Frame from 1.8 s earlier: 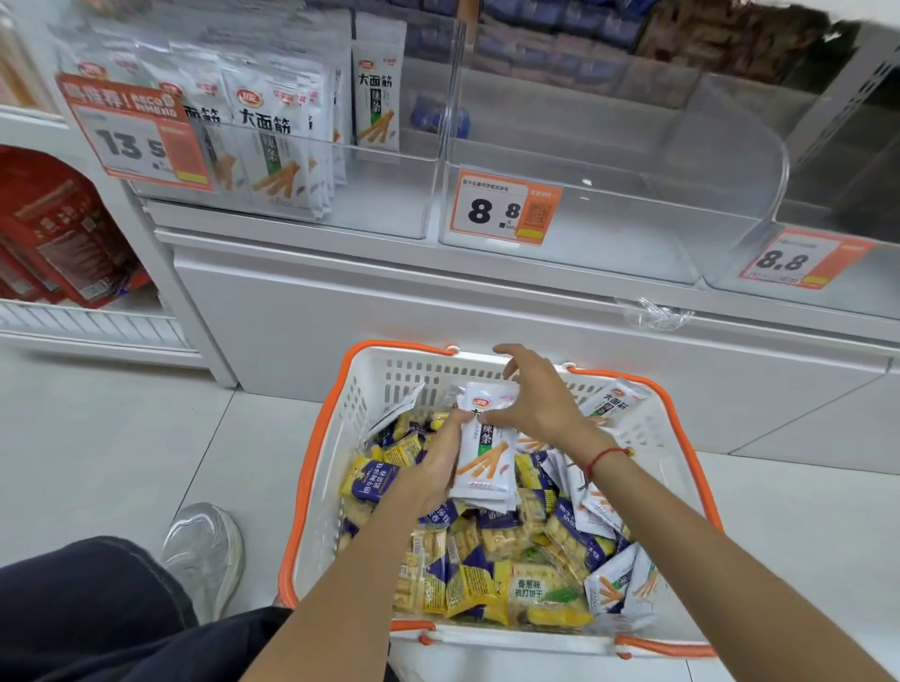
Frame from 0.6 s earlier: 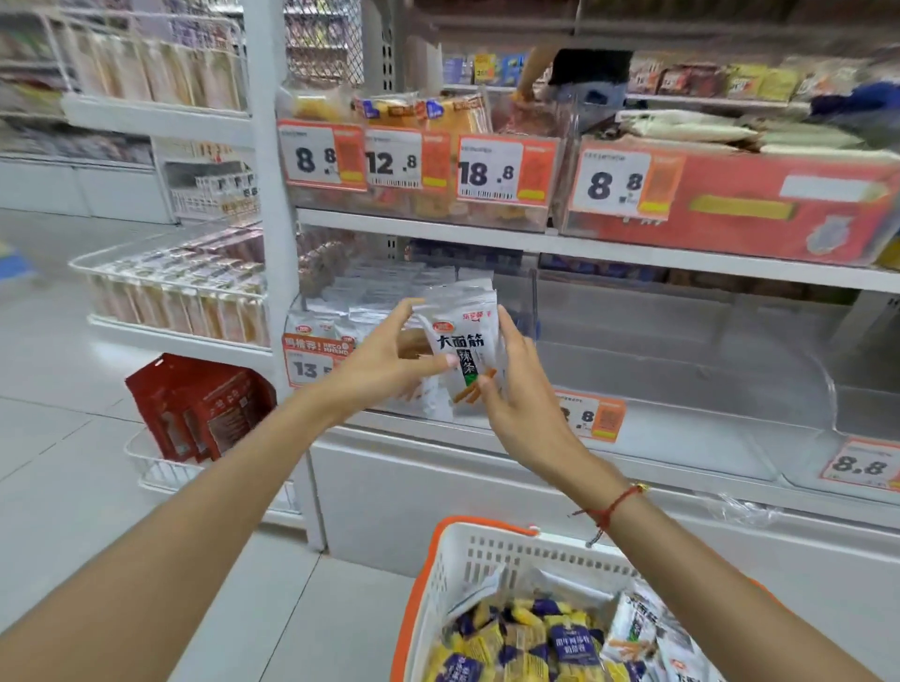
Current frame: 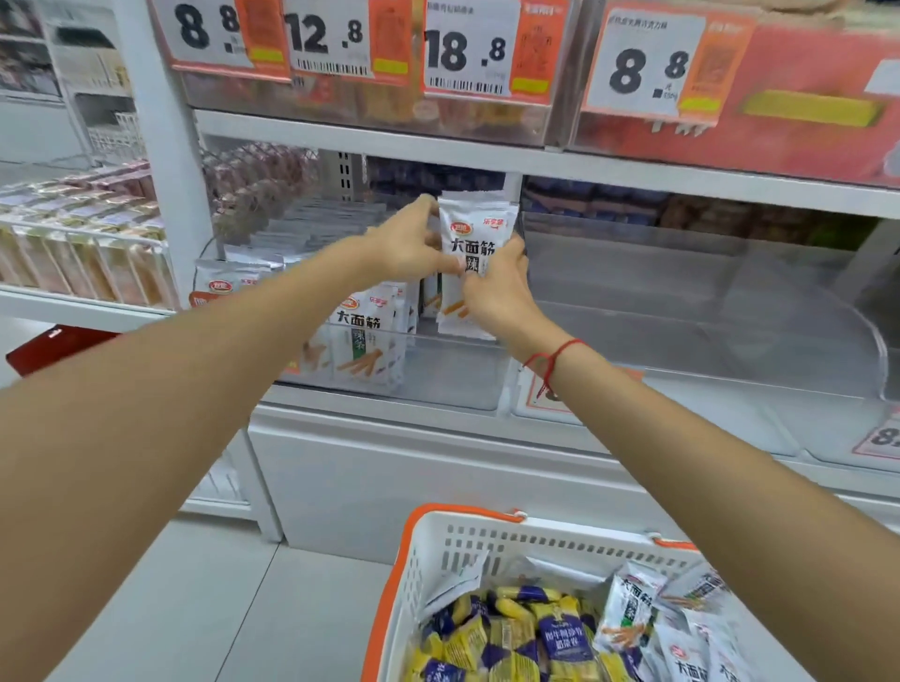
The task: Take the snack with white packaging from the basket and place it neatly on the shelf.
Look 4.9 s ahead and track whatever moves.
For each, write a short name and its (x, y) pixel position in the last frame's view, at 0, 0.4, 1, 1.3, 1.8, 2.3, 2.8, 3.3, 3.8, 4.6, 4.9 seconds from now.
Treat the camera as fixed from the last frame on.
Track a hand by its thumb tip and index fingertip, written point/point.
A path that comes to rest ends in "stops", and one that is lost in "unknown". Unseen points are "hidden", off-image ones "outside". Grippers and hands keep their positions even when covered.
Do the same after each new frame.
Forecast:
stack of white snack packets: (474, 264) (461, 271) (446, 277) (443, 278) (444, 275) (440, 289) stops
stack of white snack packets: hidden hidden hidden hidden hidden hidden hidden hidden outside (674, 679) (647, 647)

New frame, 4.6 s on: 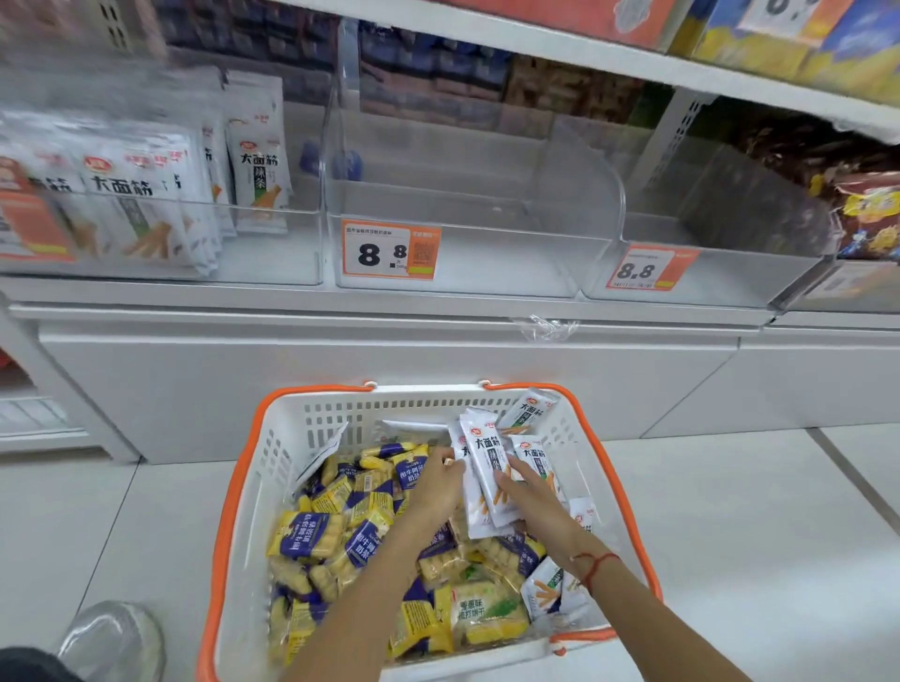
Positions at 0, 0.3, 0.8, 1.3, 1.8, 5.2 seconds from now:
stack of white snack packets: (487, 472) (464, 452) (470, 474) (459, 482) (432, 456) (266, 173)
left hand: (460, 455)/(465, 455) (460, 423)/(453, 433) (461, 463)/(475, 472) (452, 470)/(445, 473) (410, 450)/(420, 449) (223, 144)/(262, 146)
right hand: (492, 471)/(498, 456) (468, 465)/(474, 449) (578, 541)/(575, 539) (554, 538)/(558, 527) (445, 440)/(452, 439) (270, 188)/(300, 153)

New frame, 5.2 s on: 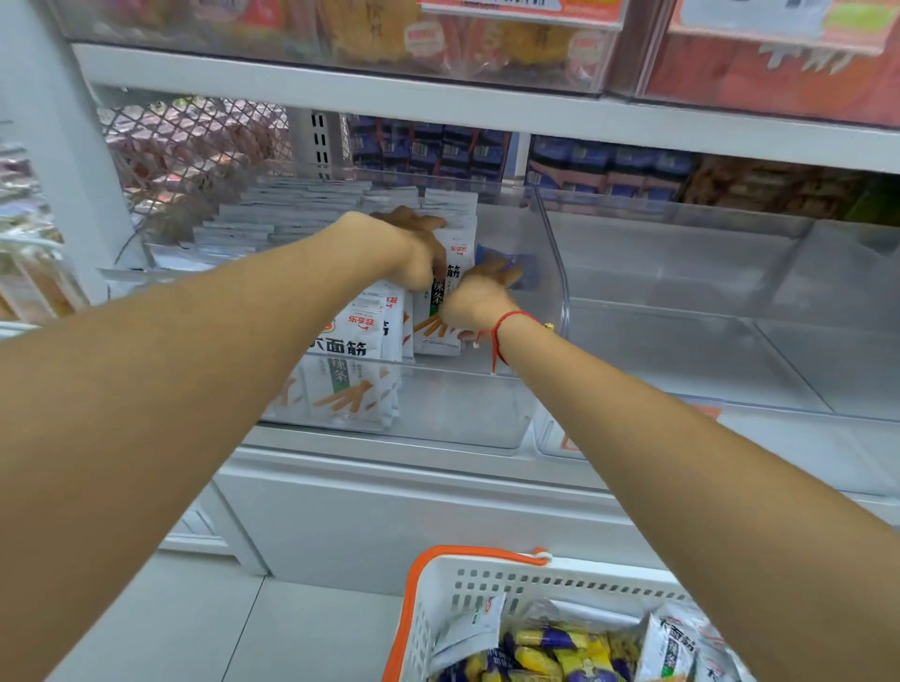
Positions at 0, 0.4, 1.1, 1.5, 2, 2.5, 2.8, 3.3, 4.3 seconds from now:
stack of white snack packets: hidden hidden hidden hidden hidden hidden hidden (497, 636) outside
left hand: (419, 272)/(453, 269) (419, 262)/(432, 254) (411, 251)/(445, 259) (411, 259)/(442, 253) (513, 419)/(521, 399) outside outside/(520, 618) (486, 647)/(489, 628) (586, 677)/outside
right hand: (454, 313)/(486, 272) (456, 333)/(453, 308) (454, 340)/(437, 318) (444, 349)/(437, 318) (569, 484)/(537, 484) outside outside (620, 673)/(601, 613) outside

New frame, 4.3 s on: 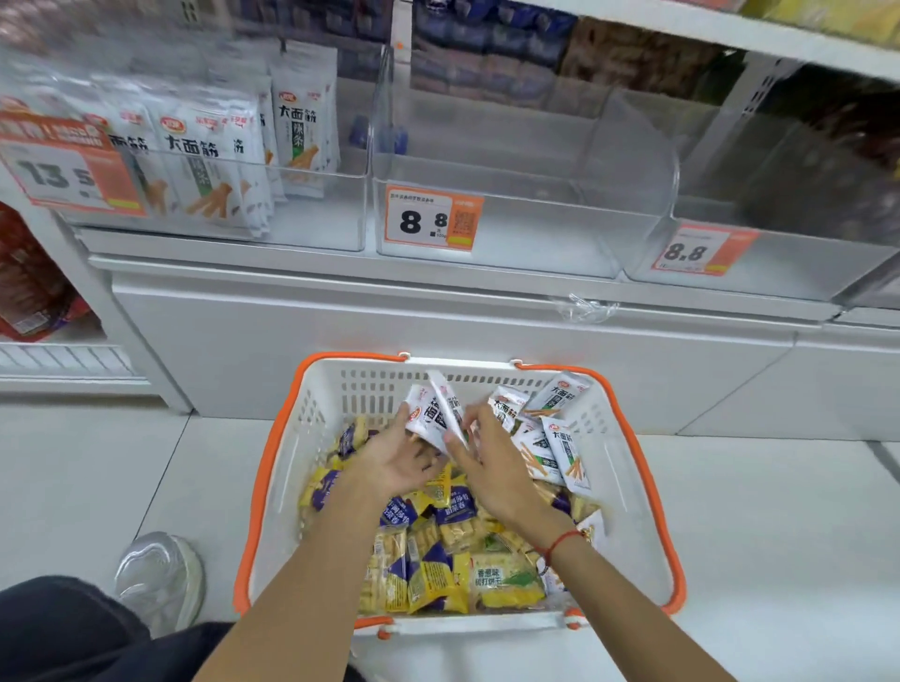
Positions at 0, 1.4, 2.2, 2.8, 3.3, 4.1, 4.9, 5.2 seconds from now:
stack of white snack packets: (436, 415) (474, 454) (491, 451) (483, 464) (452, 443) (450, 452) (360, 278) (305, 201)
left hand: (414, 401)/(444, 420) (482, 432)/(454, 431) (478, 423)/(508, 445) (474, 451)/(499, 453) (450, 438)/(457, 438) (423, 432)/(451, 439) (345, 255)/(385, 274) (290, 156)/(323, 202)
right hand: (445, 431)/(457, 428) (573, 517)/(561, 510) (493, 415)/(493, 389) (467, 436)/(476, 401) (539, 475)/(527, 440) (503, 468)/(446, 453) (358, 258)/(351, 262) (311, 188)/(302, 199)

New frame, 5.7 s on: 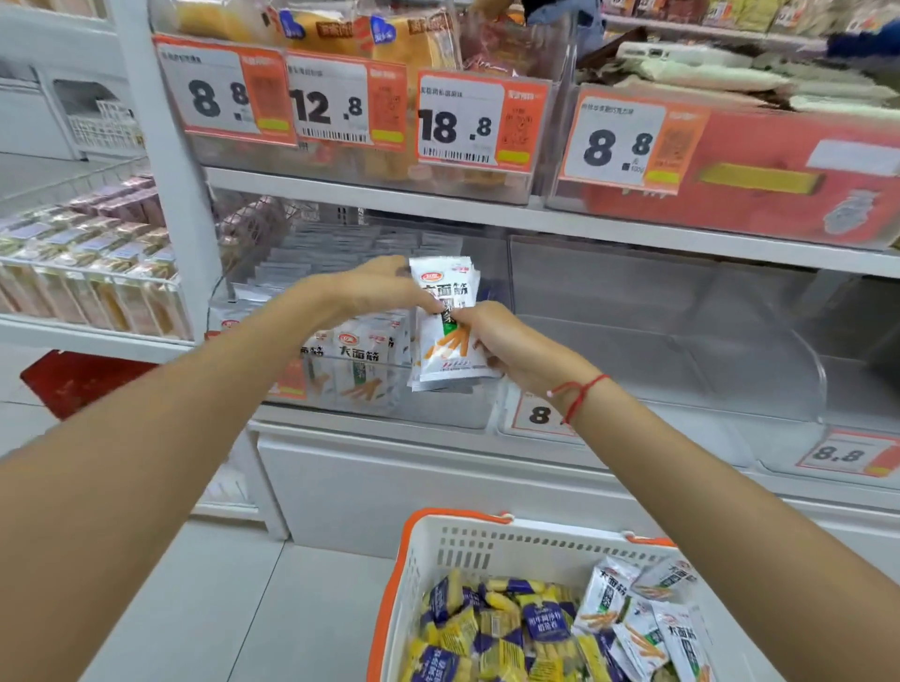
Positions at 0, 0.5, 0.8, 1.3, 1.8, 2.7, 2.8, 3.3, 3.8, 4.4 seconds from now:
stack of white snack packets: (447, 321) (441, 320) (432, 327) stops
left hand: (444, 306)/(435, 288) (440, 322)/(412, 278) (428, 300)/(414, 270) (418, 300)/(433, 269) (417, 308)/(410, 292) (447, 344)/(447, 331) (451, 369)/(456, 358) (542, 601)/(533, 602) outside/(592, 653) (574, 639)/(588, 649)
right hand: (453, 317)/(453, 330) (436, 316)/(467, 303) (432, 328)/(442, 314) (438, 345)/(458, 314) (431, 355)/(443, 342) (452, 379)/(435, 367) (472, 405)/(452, 382) (611, 618)/(588, 613) outside/(670, 670) (638, 660)/(634, 659)

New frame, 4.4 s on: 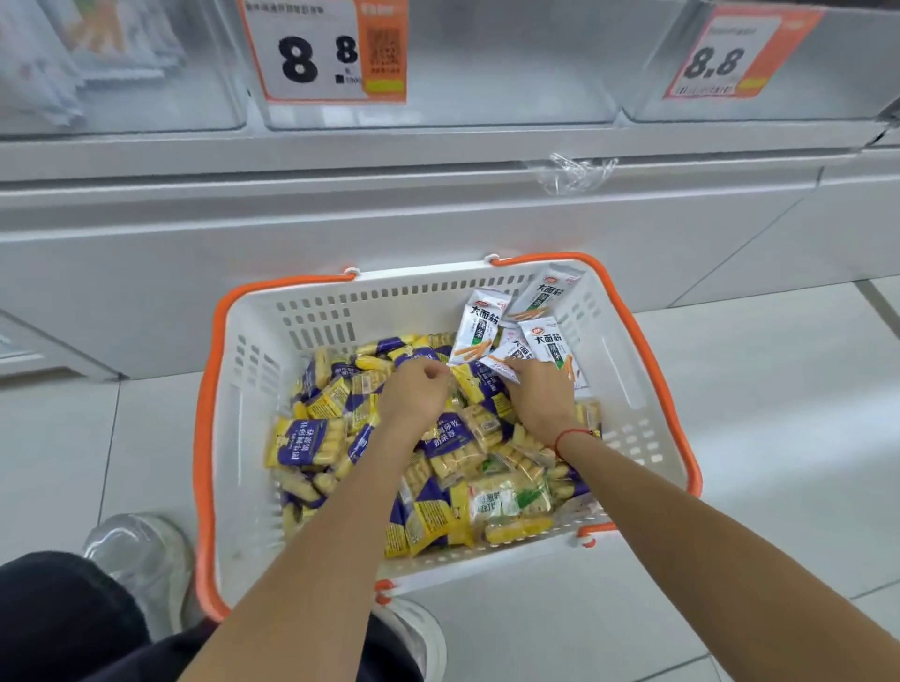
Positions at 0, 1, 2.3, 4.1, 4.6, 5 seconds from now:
stack of white snack packets: (515, 354) (420, 367) (381, 306) outside outside outside
left hand: (441, 369)/(456, 373) (415, 355)/(433, 359) (346, 276)/(400, 272) outside outside outside
right hand: (509, 370)/(508, 371) (509, 342)/(499, 344) (387, 271)/(391, 248) outside outside outside

